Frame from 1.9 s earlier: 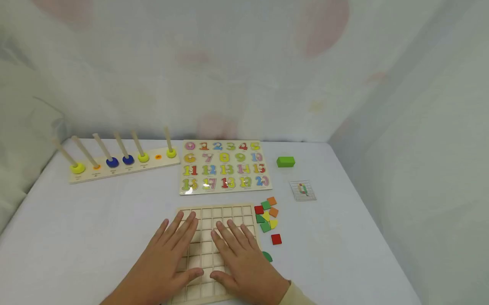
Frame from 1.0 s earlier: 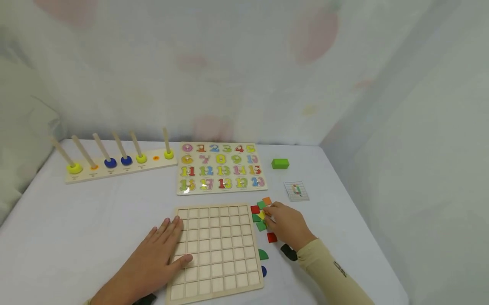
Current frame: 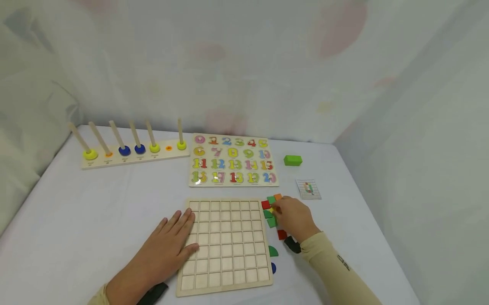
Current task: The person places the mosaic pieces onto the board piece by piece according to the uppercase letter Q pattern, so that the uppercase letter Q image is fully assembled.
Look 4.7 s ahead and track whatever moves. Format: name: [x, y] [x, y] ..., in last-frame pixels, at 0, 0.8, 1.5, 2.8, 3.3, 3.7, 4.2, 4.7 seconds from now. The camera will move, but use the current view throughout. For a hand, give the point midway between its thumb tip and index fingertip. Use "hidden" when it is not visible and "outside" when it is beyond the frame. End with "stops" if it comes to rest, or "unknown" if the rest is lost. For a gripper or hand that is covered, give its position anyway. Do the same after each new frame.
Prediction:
yellow quarter-circle tile: [271, 210] [273, 211] [273, 208] [216, 215] stops
red square tile: [266, 204] [266, 204] [266, 204] [266, 204] [266, 204] [270, 203] [223, 214] [226, 214]
right hand: [267, 213] [267, 214] [268, 213] [220, 209] [268, 202] [259, 207] [217, 220] [252, 203]

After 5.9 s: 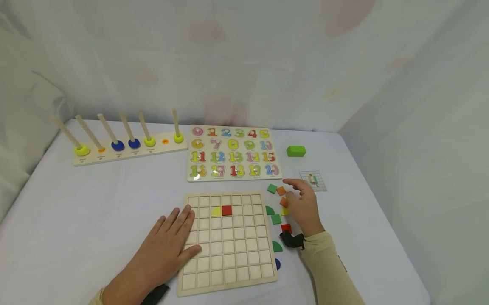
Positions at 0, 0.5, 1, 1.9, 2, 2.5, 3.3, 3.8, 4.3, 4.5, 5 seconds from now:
yellow quarter-circle tile: [286, 212] [286, 212] [286, 212] [286, 212] [286, 212] [286, 212] [286, 212] [286, 216] [284, 212] [266, 211] [235, 208]
right hand: [280, 187] [270, 195] [270, 196] [270, 197] [269, 196] [265, 195] [272, 205] [279, 218] [275, 215] [259, 214] [229, 217]

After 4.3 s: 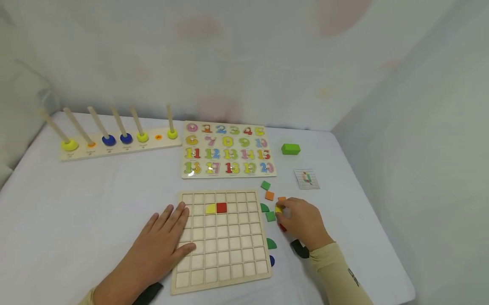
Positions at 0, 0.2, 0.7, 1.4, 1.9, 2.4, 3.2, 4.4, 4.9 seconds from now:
yellow quarter-circle tile: [279, 210] [261, 208] [230, 206] stops
orange square tile: [282, 200] [282, 200] [282, 200] [283, 200] [221, 221] [211, 219] stops
orange square tile: [270, 196] [270, 196] [270, 196] [270, 196] [270, 196] [257, 206] [232, 224] [211, 231] [211, 231]
right hand: [270, 213] [254, 212] [224, 214] [276, 203] [216, 223] [241, 201] [226, 228] [266, 190] [265, 197]

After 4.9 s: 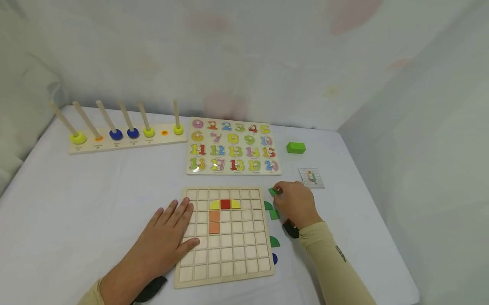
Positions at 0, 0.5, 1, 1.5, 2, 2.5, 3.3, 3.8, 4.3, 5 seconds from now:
green square tile: [274, 191] [257, 200] [236, 213] stops
green square tile: [274, 214] [274, 214] [274, 214] [274, 214] [274, 214] [274, 214] [275, 217] [271, 216] [250, 221] [236, 226]
right hand: [269, 196] [250, 204] [231, 221] [257, 228] [268, 221] [274, 213] [272, 219] [272, 221] [246, 224] [232, 230]

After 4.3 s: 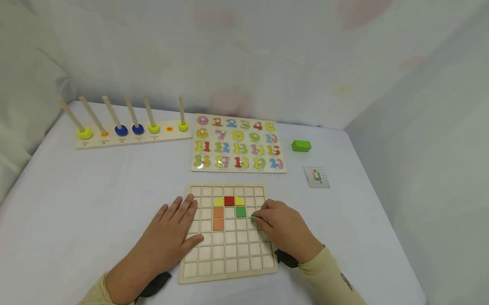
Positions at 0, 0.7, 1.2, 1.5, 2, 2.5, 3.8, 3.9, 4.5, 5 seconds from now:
green square tile: [254, 219] [240, 224] stops
green quarter-circle tile: [272, 204] [272, 204] [272, 204] [272, 204] [272, 204] [272, 204] [226, 237] [222, 235] [216, 239] [216, 239]
red square tile: [297, 222] [297, 222] [297, 222] [296, 222] [294, 221] [290, 222] [284, 219] stops
right hand: [249, 223] [235, 228] [243, 227] [262, 220] [287, 220] [282, 223] [220, 236] [217, 236] [212, 240] [213, 244]

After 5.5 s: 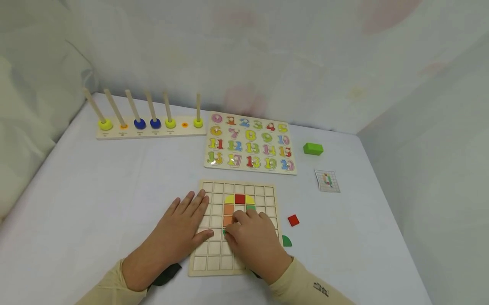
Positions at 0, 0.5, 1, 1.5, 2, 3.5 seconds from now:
red square tile: [293, 220] [293, 220] [293, 220] [239, 233] stops
green quarter-circle tile: [287, 241] [287, 241] [287, 241] [287, 240] [287, 238] [250, 233]
right hand: [222, 234] [236, 229] [285, 223] [234, 239] [279, 240] [279, 257]

